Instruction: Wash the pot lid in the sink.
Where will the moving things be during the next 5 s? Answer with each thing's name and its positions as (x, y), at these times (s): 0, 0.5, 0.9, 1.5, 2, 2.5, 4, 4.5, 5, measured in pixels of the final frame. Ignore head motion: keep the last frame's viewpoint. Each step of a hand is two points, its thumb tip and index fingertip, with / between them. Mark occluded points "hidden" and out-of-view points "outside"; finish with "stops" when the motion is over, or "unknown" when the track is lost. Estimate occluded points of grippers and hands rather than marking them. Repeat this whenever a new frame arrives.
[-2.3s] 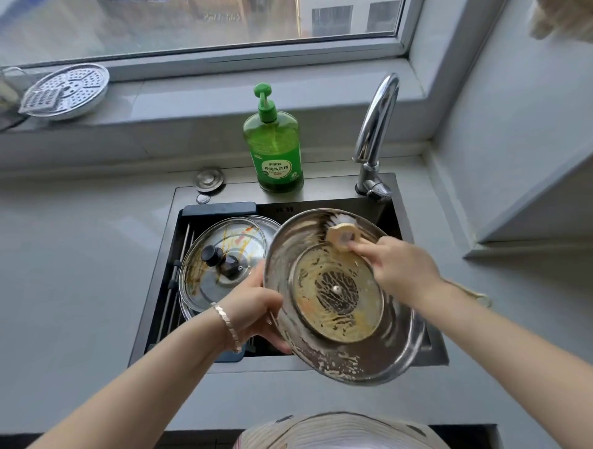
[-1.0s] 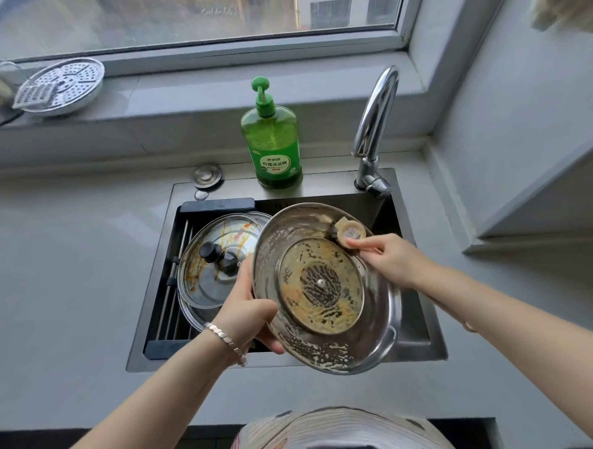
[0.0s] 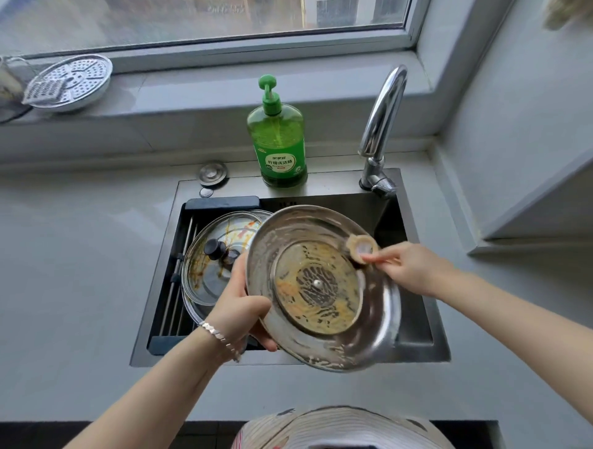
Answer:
steel pot lid with glass center: (321, 287) (314, 291) (315, 283) (310, 271) (316, 261) (310, 269) (339, 259) (335, 263) (335, 263)
long-handled dish brush: (362, 249) (364, 279) (365, 259) (363, 285) (308, 309) (361, 306) (368, 213) (302, 132) (281, 126)
left hand: (273, 312)/(275, 247) (272, 315)/(272, 248) (273, 309)/(270, 247) (269, 303)/(268, 247) (267, 300)/(270, 247) (271, 301)/(271, 249) (315, 221)/(322, 216) (269, 72)/(270, 68) (282, 73)/(281, 97)
right hand: (371, 261)/(352, 259) (368, 287)/(357, 288) (372, 271)/(359, 269) (371, 300)/(356, 297) (326, 329)/(306, 323) (375, 319)/(358, 317) (372, 231)/(363, 208) (304, 139)/(301, 158) (285, 136)/(277, 146)

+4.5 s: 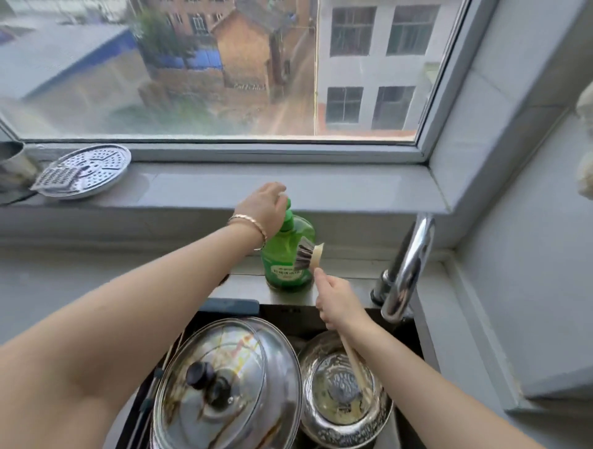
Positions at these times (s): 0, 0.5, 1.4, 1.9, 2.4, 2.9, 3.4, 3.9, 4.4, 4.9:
long-handled dish brush: (314, 259) (291, 247) (306, 301) (319, 381) (339, 398) (290, 443) (321, 432) outside outside (337, 409)
glass pot lid with black knob: (211, 381) (211, 381) (211, 381) (209, 382) (202, 353) (274, 407) (301, 423) outside outside outside
left hand: (284, 194)/(285, 186) (297, 191)/(294, 212) (235, 290)/(228, 271) (182, 414)/(193, 415) (177, 362)/(183, 357) (228, 386)/(241, 375) (257, 384)/(268, 401) (268, 392)/outside (305, 428)/outside outside
right hand: (315, 267)/(311, 289) (295, 258)/(285, 269) (309, 311)/(313, 330) (326, 400)/(331, 417) (343, 417)/(333, 422) outside/(278, 432) outside/(318, 420) outside/(321, 445) outside/(314, 439) (337, 438)/(340, 395)

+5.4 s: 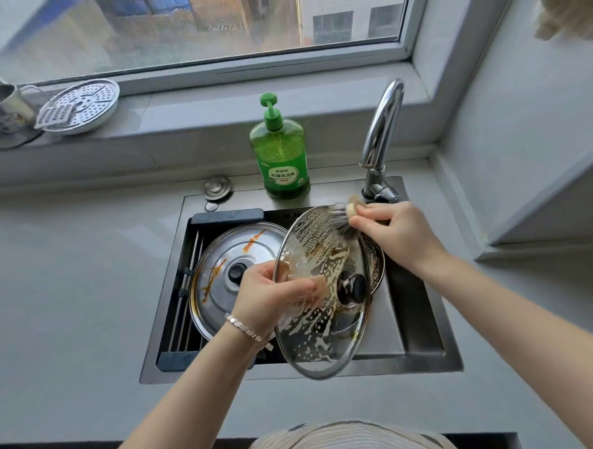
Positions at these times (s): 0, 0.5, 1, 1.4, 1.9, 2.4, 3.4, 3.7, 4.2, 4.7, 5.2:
long-handled dish brush: (351, 215) (325, 232) (361, 225) (390, 246) (359, 232) (321, 253) (309, 246) (309, 234) (343, 212) (339, 214) (333, 233)
glass pot lid with black knob: (323, 292) (323, 283) (322, 282) (312, 268) (321, 277) (323, 309) (311, 285) (317, 290) (309, 284) (306, 276) (299, 272)
left hand: (324, 286)/(298, 284) (322, 291)/(304, 265) (314, 287)/(296, 276) (304, 279)/(297, 274) (316, 290)/(311, 281) (284, 244)/(300, 270) (311, 278)/(301, 269) (315, 281)/(306, 275) (302, 274)/(295, 271) (282, 258)/(278, 264) (261, 241)/(272, 257)
right hand: (346, 219)/(349, 203) (330, 248)/(330, 215) (359, 233)/(360, 219) (387, 238)/(388, 239) (334, 250)/(344, 231) (317, 290)/(315, 231) (318, 261)/(309, 230) (311, 253)/(307, 215) (345, 213)/(342, 193) (346, 216)/(343, 193) (344, 240)/(339, 214)

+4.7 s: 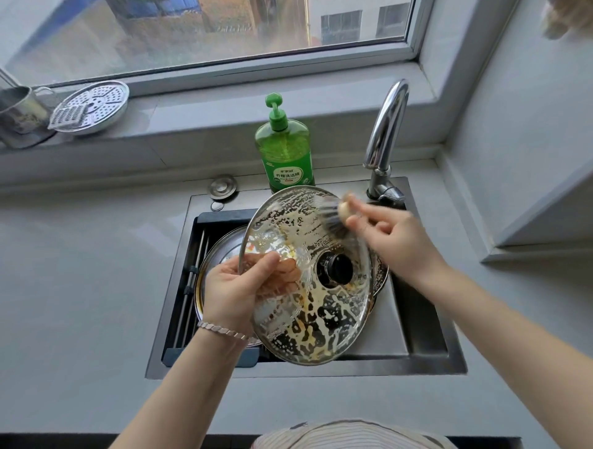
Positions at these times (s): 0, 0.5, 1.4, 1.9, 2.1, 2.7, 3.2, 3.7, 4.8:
long-handled dish brush: (342, 215) (336, 233) (334, 260) (352, 255) (341, 264) (319, 236) (334, 236) (333, 237) (363, 265)
glass pot lid with black knob: (307, 275) (299, 272) (282, 261) (280, 257) (272, 247) (284, 256) (284, 257) (297, 260) (307, 268)
left hand: (284, 257)/(280, 263) (263, 240)/(275, 256) (230, 229)/(252, 241) (217, 230)/(245, 239) (207, 229)/(238, 232) (236, 231)/(249, 250) (251, 224)/(260, 246) (267, 225)/(275, 247) (286, 231)/(292, 250)
right hand: (349, 216)/(346, 193) (346, 240)/(342, 214) (339, 270)/(333, 242) (356, 263)/(353, 237) (344, 275)/(341, 245) (321, 252)/(319, 214) (337, 251)/(330, 221) (338, 255)/(330, 223) (361, 279)/(351, 259)

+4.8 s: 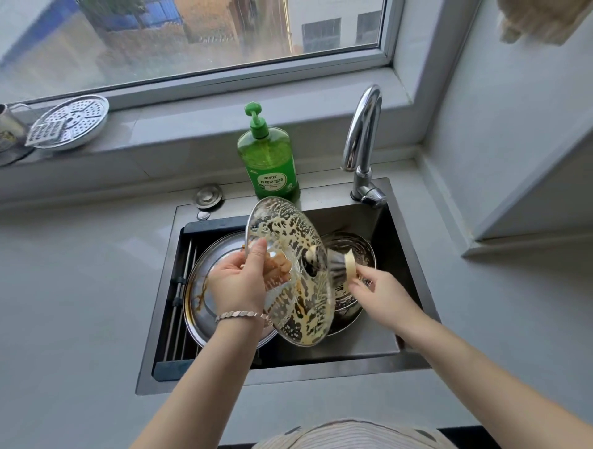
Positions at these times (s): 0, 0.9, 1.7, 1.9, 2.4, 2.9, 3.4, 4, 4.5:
long-handled dish brush: (347, 265) (426, 260) (340, 256) (306, 290) (321, 261) (325, 246) (316, 274) (336, 284) (332, 284)
glass pot lid with black knob: (291, 271) (340, 260) (327, 300) (325, 303) (336, 311) (336, 316) (319, 304) (308, 290) (305, 284)
left hand: (268, 236)/(275, 254) (297, 272)/(260, 256) (296, 340)/(308, 287) (296, 338)/(314, 300) (311, 342)/(326, 303) (297, 348)/(317, 313) (300, 337)/(301, 286) (292, 329)/(290, 267) (297, 320)/(285, 264)
right hand: (346, 279)/(335, 259) (402, 280)/(393, 258) (351, 271)/(336, 254) (325, 308)/(304, 287) (335, 277)/(319, 259) (340, 258)/(324, 238) (333, 294)/(313, 272) (350, 302)/(332, 281) (345, 299)/(328, 280)

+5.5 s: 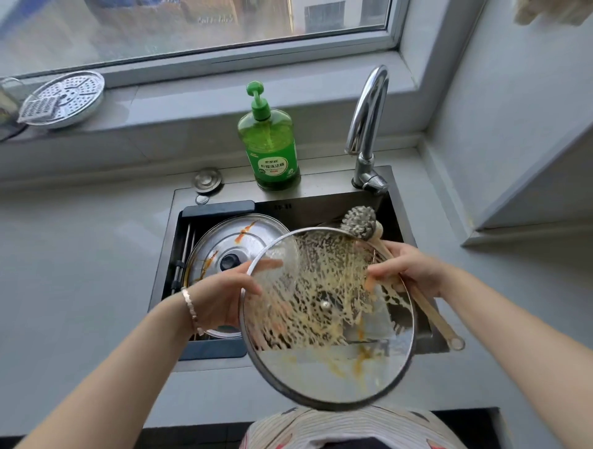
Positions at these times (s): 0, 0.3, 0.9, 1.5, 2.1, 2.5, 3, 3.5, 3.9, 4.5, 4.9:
long-handled dish brush: (372, 236) (368, 207) (301, 264) (342, 234) (350, 252) (328, 286) (329, 318) (318, 209) (293, 227) (386, 262) (387, 232)
glass pot lid with black knob: (326, 315) (324, 306) (330, 298) (314, 287) (309, 280) (301, 276) (299, 283) (326, 296) (335, 307) (303, 281) (317, 269)
left hand: (264, 298)/(288, 271) (271, 320)/(297, 270) (289, 322)/(306, 279) (279, 317)/(291, 270) (278, 309)/(280, 258) (270, 308)/(275, 258) (271, 307)/(268, 255) (295, 311)/(297, 248) (300, 317)/(300, 245) (268, 307)/(258, 238) (278, 293)/(271, 256)
right hand: (368, 273)/(354, 258) (374, 223)/(366, 198) (323, 283)/(300, 263) (357, 241)/(341, 230) (363, 264)/(345, 253) (349, 301)/(327, 287) (346, 330)/(327, 327) (333, 227)/(320, 205) (313, 240)/(292, 227) (395, 271)/(389, 258) (362, 268)/(363, 250)

